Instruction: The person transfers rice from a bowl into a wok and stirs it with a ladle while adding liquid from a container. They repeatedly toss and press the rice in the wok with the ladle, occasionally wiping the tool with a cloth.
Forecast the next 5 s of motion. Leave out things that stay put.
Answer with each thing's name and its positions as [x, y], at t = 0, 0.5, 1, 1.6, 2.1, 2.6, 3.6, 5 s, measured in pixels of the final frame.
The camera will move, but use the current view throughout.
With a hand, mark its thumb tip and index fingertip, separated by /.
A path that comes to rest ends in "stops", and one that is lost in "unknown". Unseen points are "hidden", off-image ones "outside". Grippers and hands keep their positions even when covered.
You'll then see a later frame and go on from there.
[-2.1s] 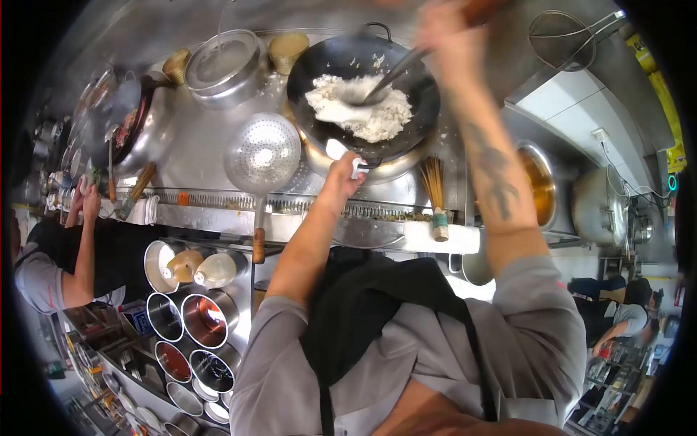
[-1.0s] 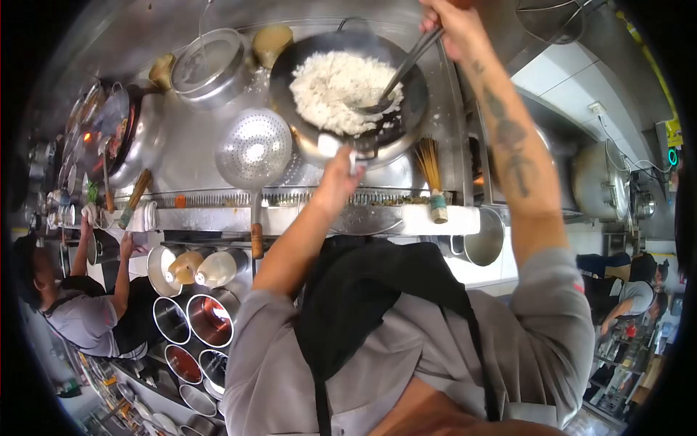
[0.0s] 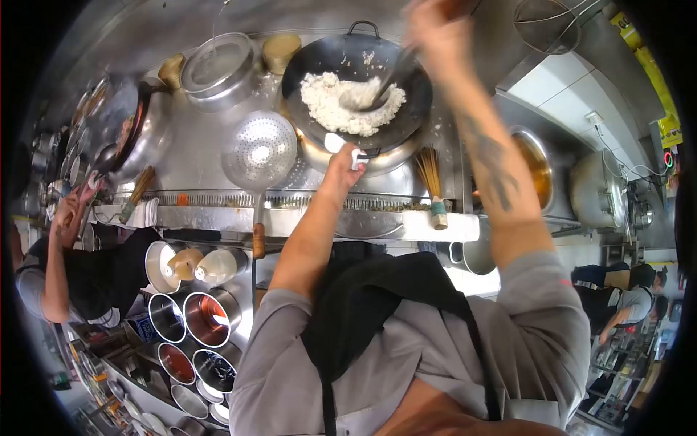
black wok: [356, 93] [352, 95] [350, 93] [354, 93] [354, 124] [362, 101] [356, 90] [366, 119]
long metal ladle with wooden handle: [399, 69] [360, 48] [342, 56] [398, 64] [417, 64] [440, 61] [418, 47] [423, 74]
white folded cloth: [342, 148] [340, 147] [343, 147] [343, 147] [344, 184] [339, 158] [342, 148] [339, 162]
white rice: [351, 105] [348, 96] [347, 95] [356, 93] [350, 125] [360, 109] [354, 96] [360, 118]
left hand: [355, 145]/[355, 147] [354, 143]/[354, 145] [357, 144]/[357, 146] [357, 143]/[357, 145] [363, 168]/[364, 165] [350, 156]/[352, 160] [355, 145]/[354, 147] [357, 154]/[359, 155]
right hand: [423, 4]/[424, 22] outside [317, 9]/[326, 16] [404, 5]/[409, 14] outside outside outside outside

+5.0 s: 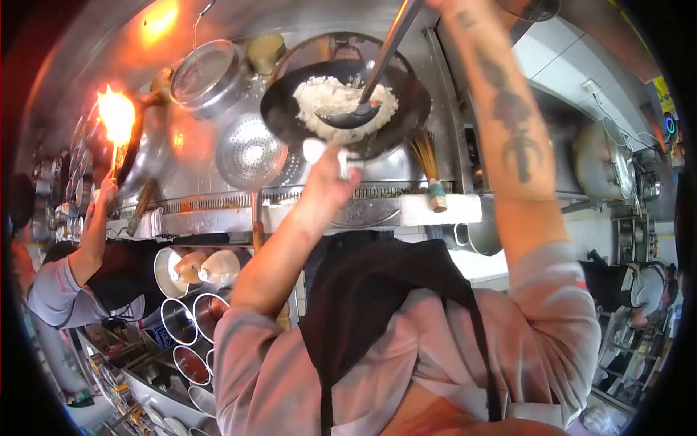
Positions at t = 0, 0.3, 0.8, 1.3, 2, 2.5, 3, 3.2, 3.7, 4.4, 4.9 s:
black wok: [345, 108] [345, 96] [337, 81] [337, 80] [342, 92] [340, 83] [333, 82] [336, 80] [337, 81] [336, 82] [346, 94]
long metal ladle with wooden handle: [387, 54] [414, 15] [349, 31] [390, 48] [369, 63] outside [324, 24] [325, 24] [335, 39] [398, 37] [378, 55]
white folded cloth: [323, 154] [324, 157] [325, 137] [326, 138] [328, 148] [328, 138] [328, 138] [328, 137] [331, 138] [329, 138] [334, 162]
white rice: [343, 108] [331, 59] [325, 83] [321, 81] [338, 113] [311, 92] [315, 82] [316, 80] [321, 79] [317, 81] [342, 103]
left hand: [340, 144]/[343, 145] [336, 154]/[338, 155] [337, 134]/[338, 135] [339, 134]/[339, 135] [341, 152]/[346, 152] [339, 135]/[341, 137] [341, 134]/[343, 135] [340, 135]/[342, 135] [345, 135]/[347, 136] [344, 132]/[345, 134] [346, 159]/[349, 160]

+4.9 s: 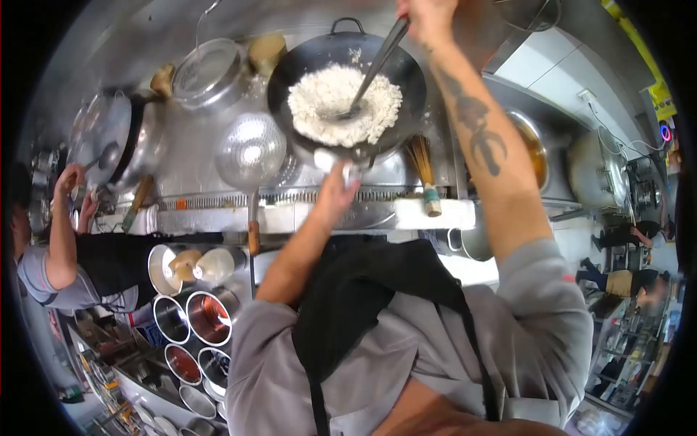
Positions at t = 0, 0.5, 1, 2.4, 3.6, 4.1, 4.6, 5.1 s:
black wok: [346, 97] [345, 104] [338, 87] [337, 111] [335, 85] stops
long metal ladle with wooden handle: [380, 60] [383, 61] outside [390, 66] [332, 43] [346, 48] [384, 40] [384, 70]
white folded cloth: [332, 163] [321, 149] [321, 139] [316, 159] [323, 139] stops
white rice: [343, 106] [338, 109] [310, 82] [331, 119] [319, 83] [310, 76] [329, 80] [330, 85]
left hand: [344, 162]/[347, 163] [340, 143]/[342, 141] [332, 136]/[334, 138] [338, 152]/[340, 153] [337, 141]/[337, 143] [336, 136]/[337, 138] stops

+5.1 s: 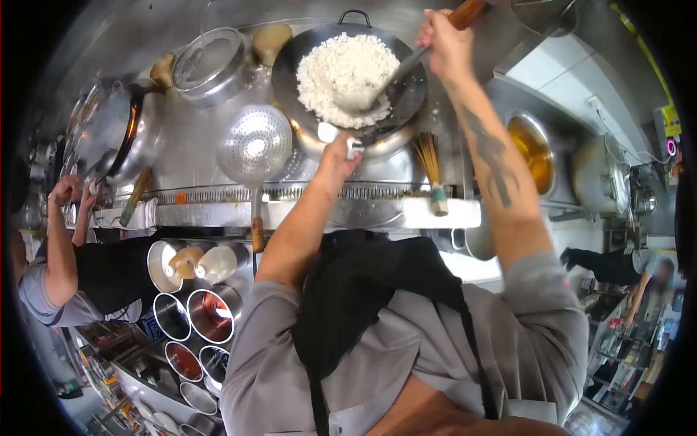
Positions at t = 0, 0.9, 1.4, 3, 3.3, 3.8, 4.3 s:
black wok: [348, 81] [350, 81] [349, 81] [347, 80] [350, 81] [354, 90] [353, 109]
long metal ladle with wooden handle: [404, 69] [453, 26] [426, 26] [375, 33] [393, 41] [390, 69] [404, 61]
white folded cloth: [335, 137] [328, 136] [331, 135] [332, 137] [332, 136] [333, 148] [330, 157]
white rice: [346, 81] [354, 95] [342, 82] [337, 76] [348, 79] [354, 114] [355, 108]
left hand: [348, 135]/[351, 135] [342, 130]/[342, 133] [344, 131]/[344, 134] [348, 133]/[348, 134] [351, 133]/[349, 134] [349, 156]/[352, 156] [351, 148]/[354, 148]

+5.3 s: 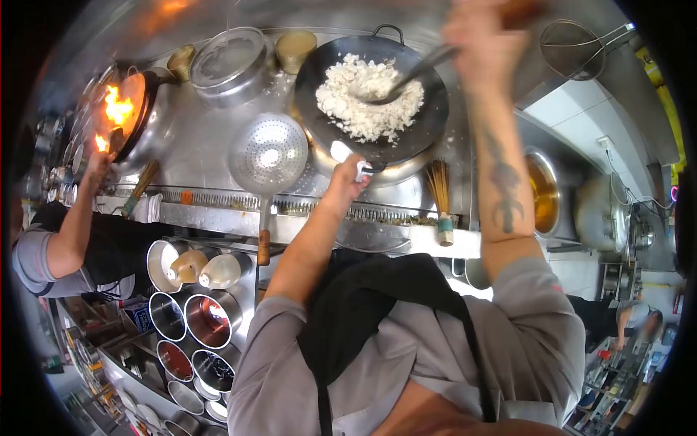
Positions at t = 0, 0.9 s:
long metal ladle with wooden handle: [423, 66] [407, 84]
right hand: [443, 3]/[444, 15] [382, 18]/[391, 29]

